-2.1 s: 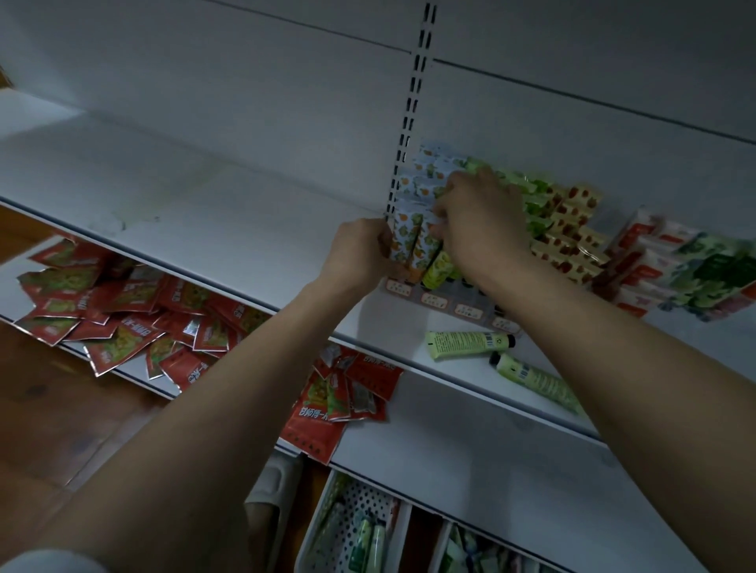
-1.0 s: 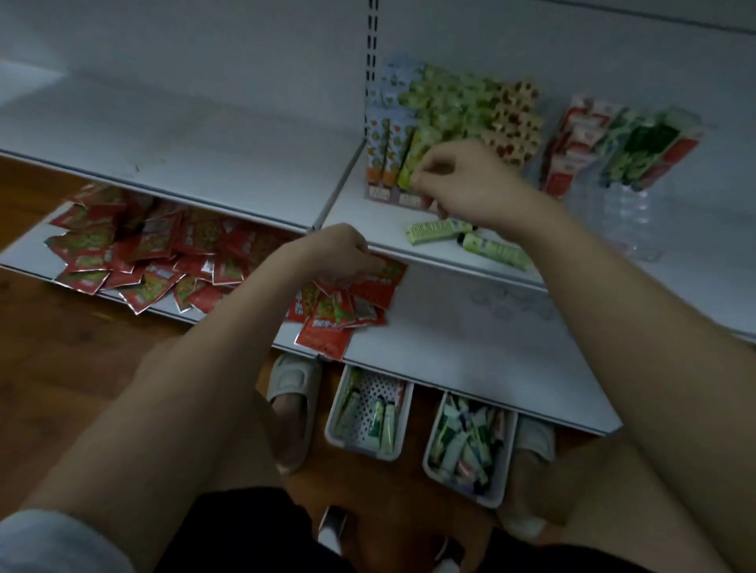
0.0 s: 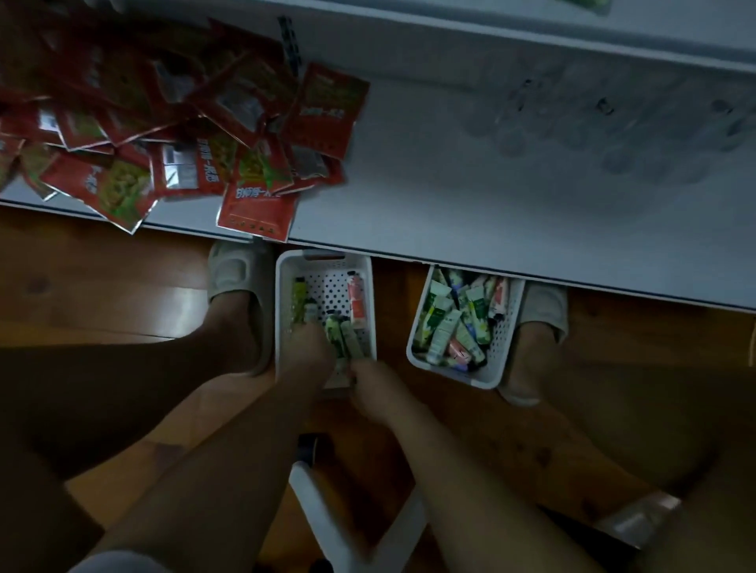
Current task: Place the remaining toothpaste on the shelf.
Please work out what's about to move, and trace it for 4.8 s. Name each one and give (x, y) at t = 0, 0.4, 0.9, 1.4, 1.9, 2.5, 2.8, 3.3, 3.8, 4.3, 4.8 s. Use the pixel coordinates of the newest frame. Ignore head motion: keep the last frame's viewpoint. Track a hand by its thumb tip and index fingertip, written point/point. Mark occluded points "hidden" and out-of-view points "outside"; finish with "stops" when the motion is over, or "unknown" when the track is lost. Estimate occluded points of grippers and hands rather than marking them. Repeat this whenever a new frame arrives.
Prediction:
yellow-green patterned tube: (299, 301) (299, 301) (326, 278) (285, 259) hidden hidden outside outside outside outside outside
left hand: (319, 341)/(318, 343) (319, 334)/(304, 321) (326, 307)/(306, 300) (305, 236)/(292, 224) outside/(234, 23) outside outside outside outside outside outside
right hand: (356, 383)/(347, 380) (360, 350)/(350, 353) (362, 334)/(346, 338) (329, 254)/(326, 244) (278, 25)/(292, 35) outside outside outside outside outside outside

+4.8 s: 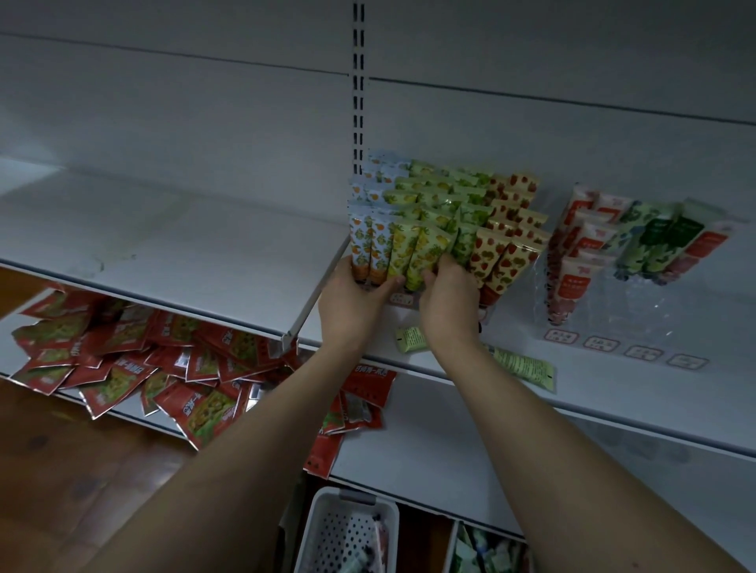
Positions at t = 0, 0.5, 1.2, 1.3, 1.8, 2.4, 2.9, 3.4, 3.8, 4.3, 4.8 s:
green patterned tube: (411, 339) (411, 339) (442, 331) (443, 329) (437, 304) (459, 313) (477, 264) (447, 258) (449, 256) (442, 260) (439, 263)
pale green tube: (521, 367) (521, 367) (521, 367) (519, 369) (520, 362) (528, 358) (537, 353) stops
left hand: (403, 275)/(372, 258) (400, 280)/(366, 256) (432, 347)/(422, 314) (429, 344)/(424, 314) (430, 295)/(424, 280) (461, 290)/(456, 280) (438, 240)/(439, 225) (425, 232)/(427, 224) (424, 232)/(425, 222) (425, 233)/(424, 220) (420, 233)/(418, 224)
right hand: (434, 273)/(432, 277) (431, 281)/(436, 275) (510, 351)/(508, 332) (502, 358)/(505, 336) (502, 351)/(507, 340) (464, 325)/(465, 317) (476, 278)/(482, 277) (452, 271)/(451, 263) (443, 271)/(473, 217) (455, 261)/(451, 230) (456, 257)/(453, 222)

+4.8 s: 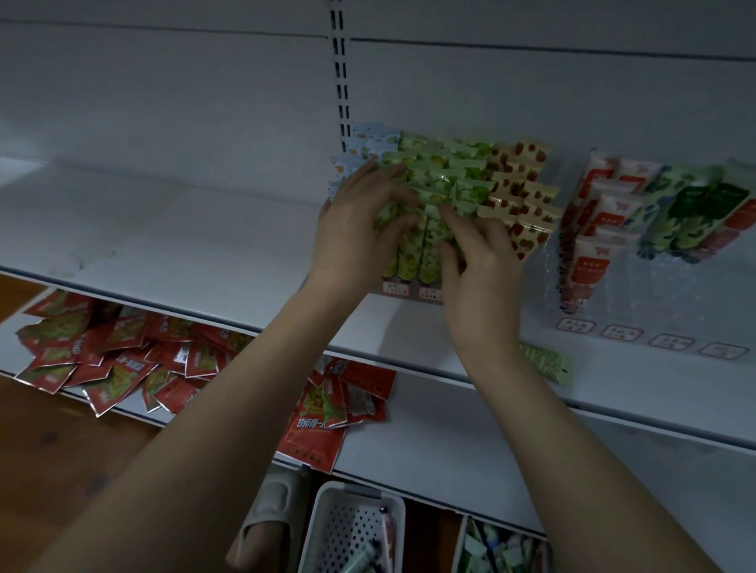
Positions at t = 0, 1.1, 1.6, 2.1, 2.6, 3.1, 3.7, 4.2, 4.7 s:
pale green tube: (543, 362) (543, 362) (543, 362) (543, 362) (555, 368) (576, 332) (498, 240) (469, 253) (462, 255)
left hand: (411, 215)/(409, 205) (377, 225)/(386, 153) (392, 233)/(364, 159) (421, 221)/(419, 199) (483, 356)/(492, 321) (503, 334)/(502, 313) (437, 228)/(434, 217) (416, 228)/(429, 200) (416, 227)/(428, 202)
right hand: (453, 241)/(448, 201) (447, 236)/(451, 196) (459, 240)/(473, 204) (505, 288)/(497, 293) (531, 369)/(526, 342) (567, 298)/(563, 291) (492, 200)/(496, 195) (474, 221)/(468, 224) (480, 227)/(471, 229)

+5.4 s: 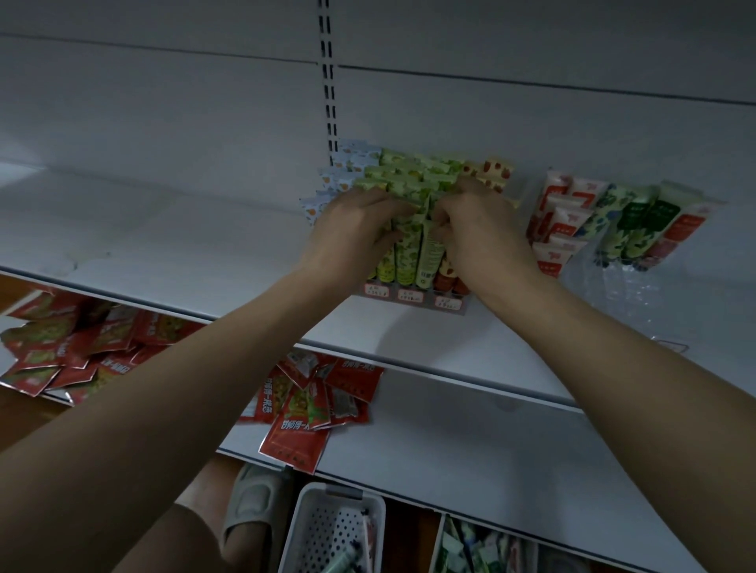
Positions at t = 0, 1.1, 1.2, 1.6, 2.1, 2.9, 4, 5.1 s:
green and blue tube: hidden hidden hidden hidden outside outside outside (447, 535)
dark green and white tube: hidden hidden hidden hidden outside outside outside (319, 558)
white basket full of tubes: (486, 548) (486, 548) (486, 548) (486, 548) (486, 548) outside outside outside
left hand: (390, 234)/(404, 211) (418, 206)/(404, 194) (422, 217)/(408, 205) (435, 315)/(432, 298) (450, 470)/(446, 457) outside outside (356, 520)/(345, 534)
right hand: (451, 223)/(443, 222) (461, 188)/(483, 226) (464, 206)/(482, 243) (466, 306)/(481, 340) (493, 474)/(500, 495) outside outside (452, 546)/(457, 504)

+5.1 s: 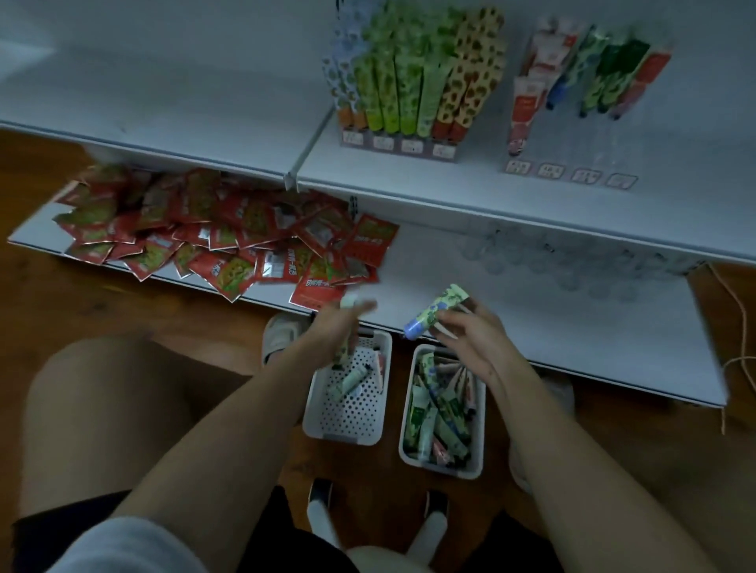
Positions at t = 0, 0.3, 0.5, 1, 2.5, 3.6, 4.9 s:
green and blue tube: (435, 312) (398, 360) (391, 377) (421, 344) (626, 183) (601, 60) (593, 60)
dark green and white tube: (345, 337) (334, 340) (328, 341) (311, 346) (502, 188) (568, 185) (569, 188)
dark green and white tube: (351, 380) (351, 380) (357, 376) (361, 339) (530, 180) (572, 175) (575, 175)
left hand: (370, 308)/(363, 318) (346, 377)/(345, 380) (355, 383)/(345, 374) (361, 338)/(362, 336) (547, 161)/(541, 155) (549, 182)/(567, 159) (553, 178)/(572, 155)
right hand: (437, 316)/(443, 296) (395, 342)/(406, 346) (390, 360)/(402, 366) (387, 323)/(405, 324) (635, 150)/(617, 152) (613, 45)/(610, 38) (608, 45)/(604, 37)

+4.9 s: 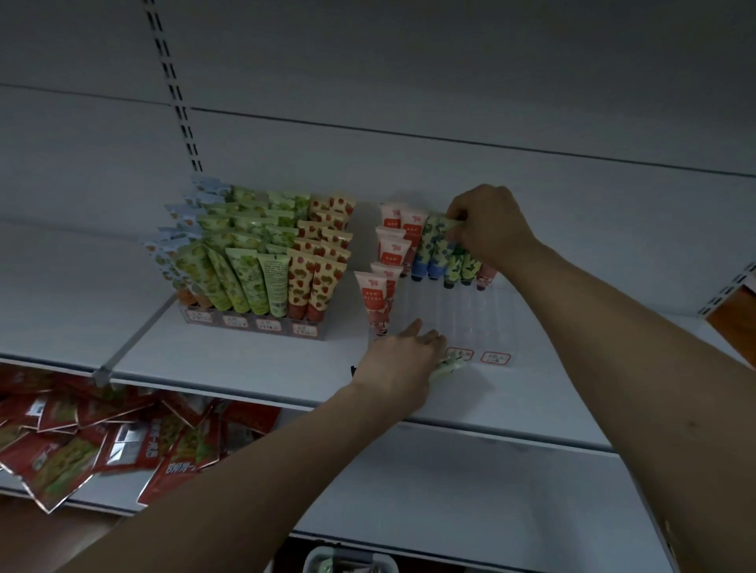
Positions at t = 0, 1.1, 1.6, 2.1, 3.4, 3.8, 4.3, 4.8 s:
green and blue tube: (439, 248) (452, 233) stops
dark green and white tube: (445, 367) (429, 346) (421, 343) (444, 325) (459, 257) (466, 250) (460, 257) (454, 256)
dark green and white tube: (446, 357) (436, 338) (439, 308) (512, 312) (529, 296) (517, 293) stops
left hand: (421, 366)/(439, 337) (438, 358)/(449, 327) (458, 280)/(458, 278) (484, 301)/(481, 301) (461, 252)/(463, 238) (464, 249)/(466, 223) (471, 270)/(456, 236) (462, 273)/(453, 247)
right hand: (454, 232)/(451, 223) (459, 192)/(449, 186) (453, 308)/(449, 344) (492, 321)/(489, 321) (526, 287)/(522, 289) (512, 284)/(508, 285) stops

